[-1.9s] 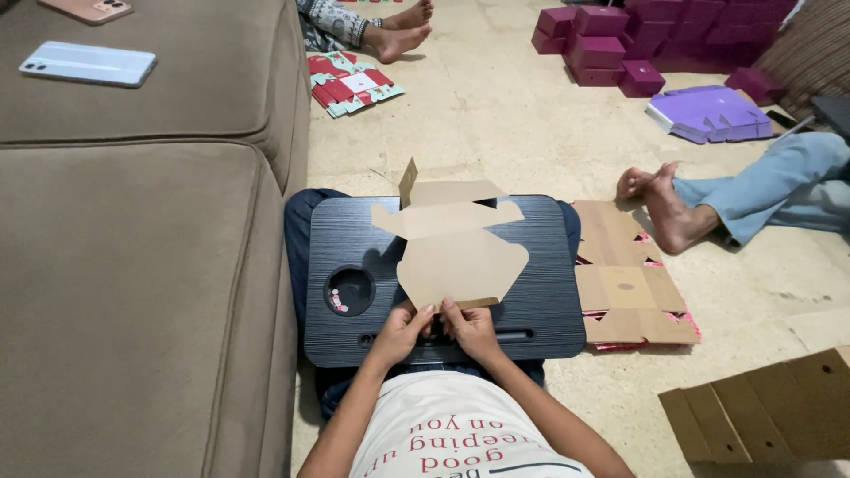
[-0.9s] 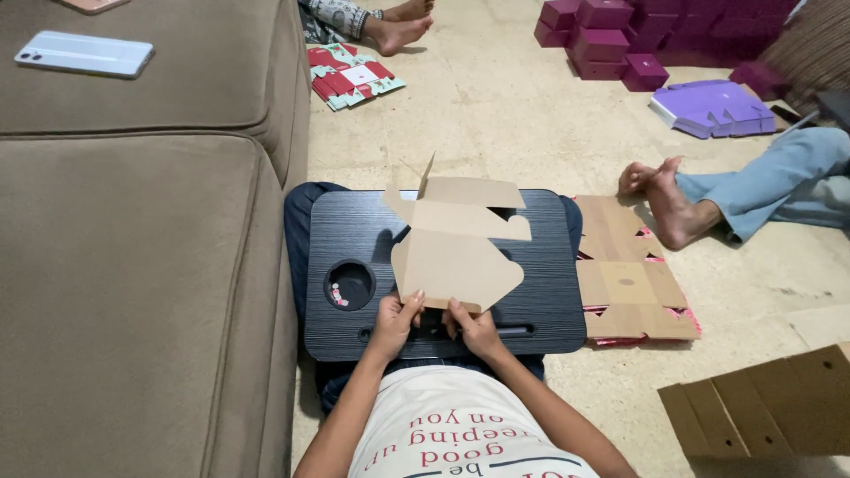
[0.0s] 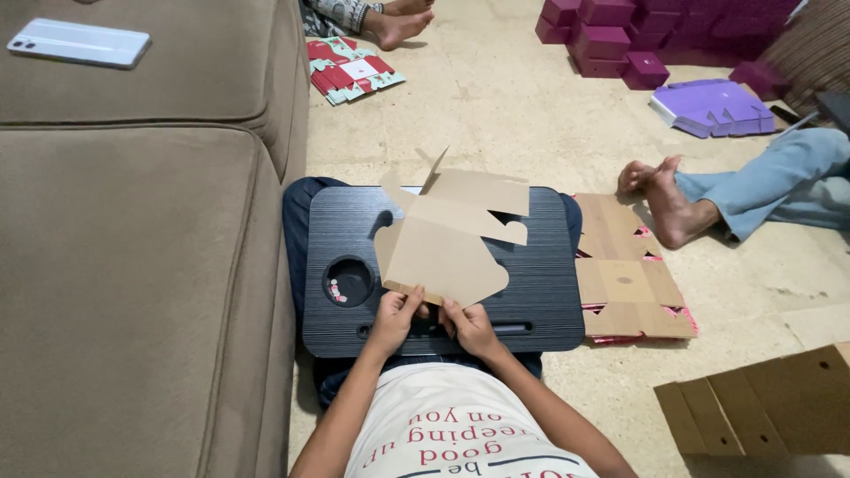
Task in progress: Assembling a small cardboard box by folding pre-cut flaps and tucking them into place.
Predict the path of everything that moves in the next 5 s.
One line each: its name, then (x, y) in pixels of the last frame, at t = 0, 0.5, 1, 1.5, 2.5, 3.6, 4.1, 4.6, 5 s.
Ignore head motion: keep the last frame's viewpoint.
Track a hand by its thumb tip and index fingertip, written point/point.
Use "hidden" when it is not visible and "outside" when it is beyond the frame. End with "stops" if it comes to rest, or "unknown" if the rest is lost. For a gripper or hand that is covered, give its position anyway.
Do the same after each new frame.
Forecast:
wood-grain cardboard box: (452, 228) (488, 262) (485, 269) (493, 275) (485, 264) (478, 263) (464, 254) (452, 261) (441, 264)
left hand: (422, 287)/(428, 304) (402, 277)/(410, 282) (403, 286)/(411, 285) (409, 289)/(416, 282) (414, 280)/(420, 304) (417, 283)/(425, 302) (423, 291)/(427, 302) (418, 289)/(423, 301) (406, 279)/(412, 295)
right hand: (447, 297)/(438, 324) (434, 338)/(438, 310) (436, 316)/(436, 321) (431, 305)/(438, 326) (439, 279)/(431, 307) (427, 286)/(425, 314) (444, 276)/(437, 305) (444, 277)/(434, 304) (431, 282)/(434, 312)

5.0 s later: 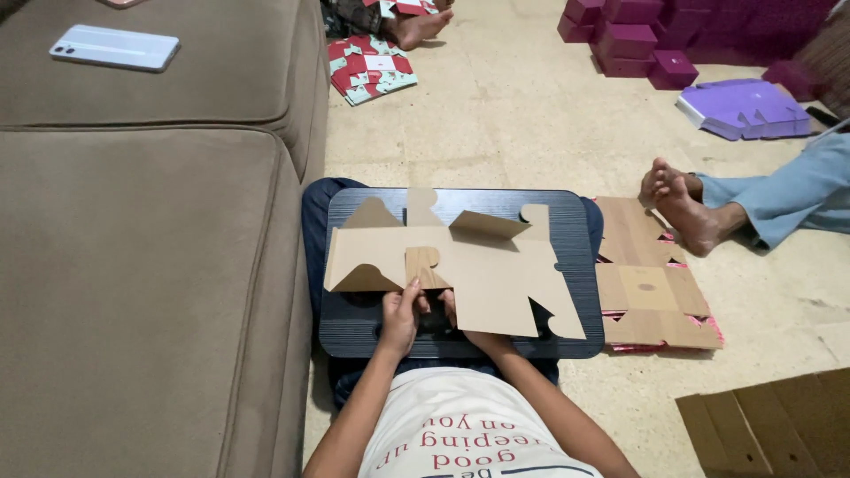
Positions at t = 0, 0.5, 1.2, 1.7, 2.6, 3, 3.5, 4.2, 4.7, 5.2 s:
wood-grain cardboard box: (454, 266) (463, 248) (461, 248) (457, 244) (442, 241) (429, 246) (428, 250) (435, 245) (427, 246) (419, 238)
left hand: (419, 280)/(425, 296) (427, 280)/(430, 307) (448, 283)/(447, 303) (446, 281)/(447, 305) (427, 275)/(437, 297) (418, 273)/(429, 296) (423, 275)/(433, 298) (435, 280)/(441, 300) (427, 278)/(436, 297) (424, 273)/(435, 284)
right hand: (444, 283)/(446, 314) (465, 275)/(455, 296) (469, 277)/(464, 307) (481, 272)/(465, 303) (486, 269)/(462, 295) (486, 266)/(465, 288) (504, 271)/(489, 289) (516, 266)/(504, 283) (535, 266)/(527, 285) (541, 261)/(534, 273)

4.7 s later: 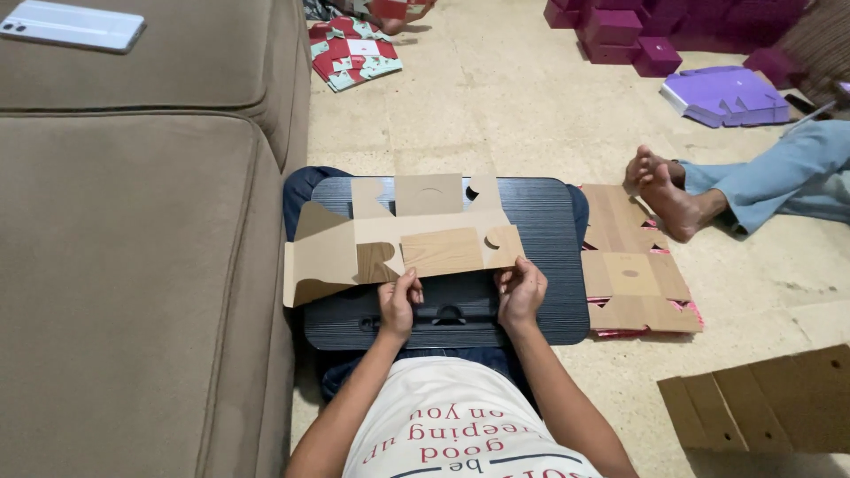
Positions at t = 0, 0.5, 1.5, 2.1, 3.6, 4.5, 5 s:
wood-grain cardboard box: (412, 236) (403, 229) (421, 255) (423, 269) (425, 240) (433, 226) (440, 274)
left hand: (412, 269)/(421, 288) (409, 264)/(420, 275) (447, 256)/(454, 252) (452, 269)/(464, 263) (475, 286)/(474, 273) (460, 241)/(445, 226) (478, 261)/(452, 232)
right hand: (520, 255)/(512, 274) (525, 250)/(519, 262) (522, 264)/(528, 245) (494, 270)/(497, 246) (504, 284)/(496, 278) (477, 275)/(484, 264) (529, 290)/(507, 302)

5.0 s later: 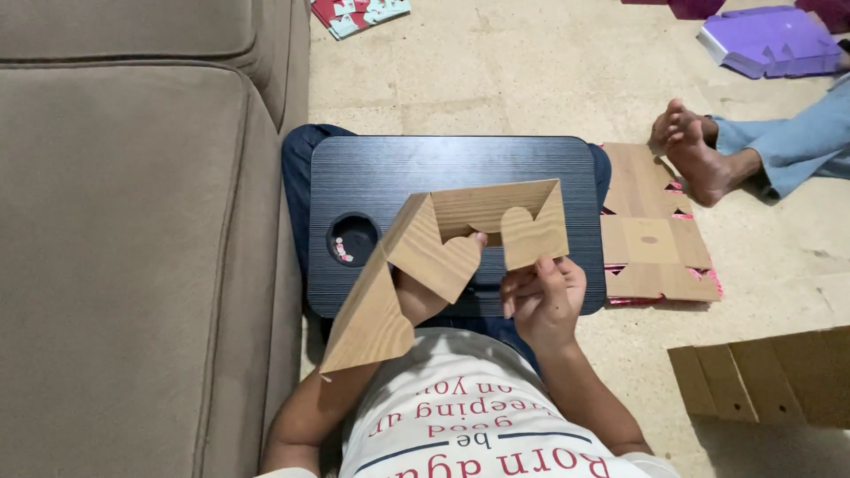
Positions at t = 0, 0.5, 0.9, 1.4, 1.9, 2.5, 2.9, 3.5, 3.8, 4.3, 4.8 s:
wood-grain cardboard box: (452, 239) (457, 230) (454, 230) (447, 234) (450, 229) (432, 214) (470, 198) (482, 234) (490, 227) (478, 223) (472, 226)
left hand: (494, 226)/(466, 194) (470, 233)/(455, 200) (452, 233)/(452, 205) (492, 239)/(482, 228) (490, 228)/(489, 246) (448, 256)/(446, 254) (439, 238)/(444, 234) (416, 252)/(407, 250) (442, 234)/(427, 235) (418, 217)/(410, 225) (405, 227)/(398, 237)
right hand: (547, 257)/(523, 270) (537, 262)/(530, 275) (534, 260)/(528, 273) (515, 246)/(508, 262) (516, 245)/(506, 249) (454, 262)/(449, 276) (443, 276)/(436, 287) (537, 299)/(526, 275) (538, 277)/(531, 270) (576, 241)/(575, 216) (565, 222)/(578, 187)

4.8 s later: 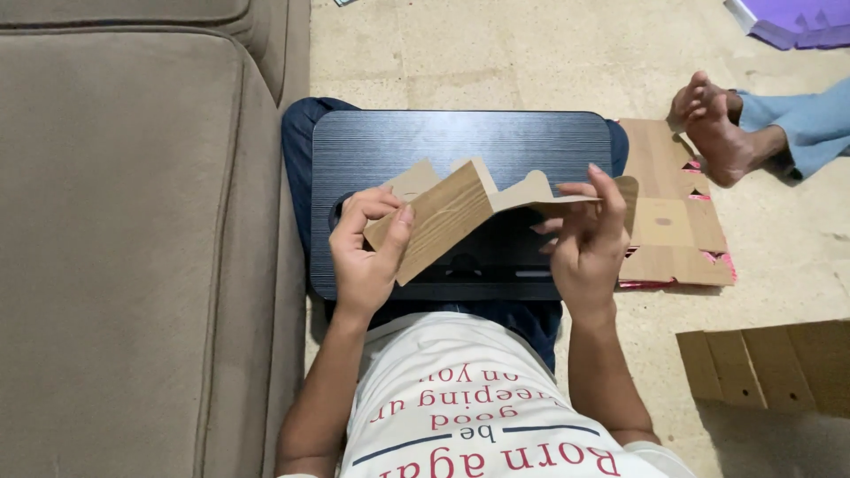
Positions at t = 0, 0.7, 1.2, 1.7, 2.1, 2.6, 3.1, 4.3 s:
wood-grain cardboard box: (481, 210) (500, 216) (496, 216) (488, 203) (538, 146) (525, 167) (505, 191) (494, 187)
left hand: (409, 211)/(402, 221) (452, 245)/(441, 241) (453, 241)/(442, 243) (460, 241)/(448, 243) (492, 257)/(479, 231) (424, 159)/(447, 136) (462, 207)/(471, 203) (467, 226)/(462, 199)
right hand: (579, 206)/(595, 169) (514, 223)/(542, 200) (492, 241)/(500, 218) (491, 244)/(486, 226) (498, 224)/(506, 214) (498, 214)/(508, 209) (573, 275)/(501, 299) (517, 237)/(521, 247)

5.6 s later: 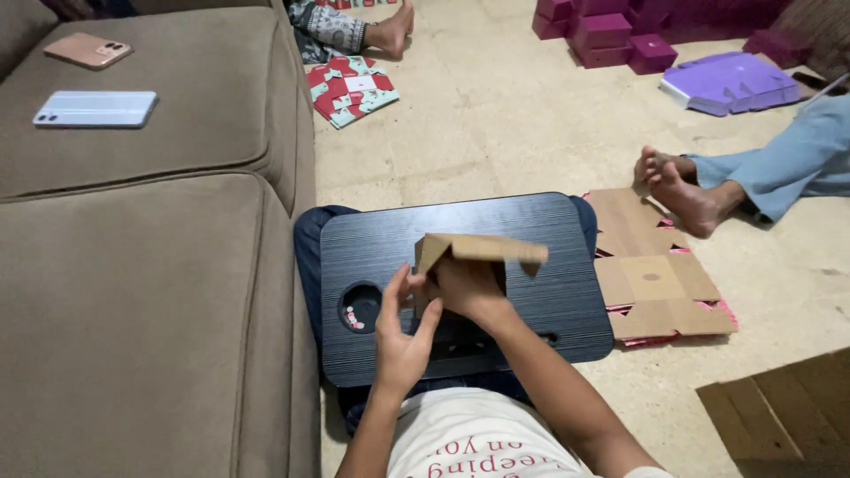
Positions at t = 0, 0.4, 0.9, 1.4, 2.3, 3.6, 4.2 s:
wood-grain cardboard box: (465, 272) (446, 243) (446, 244) (447, 250) (447, 261) (449, 273) (445, 284)
left hand: (435, 303)/(407, 266) (400, 248)/(384, 233) (402, 230)/(395, 219) (407, 258)/(389, 232) (403, 243)/(396, 206) (411, 308)/(415, 283) (426, 342)/(422, 315)
right hand: (430, 277)/(430, 270) (405, 278)/(416, 275) (518, 201)/(515, 191) (507, 221)/(506, 233) (489, 217)/(482, 212) (499, 295)/(484, 268) (487, 314)/(474, 299)

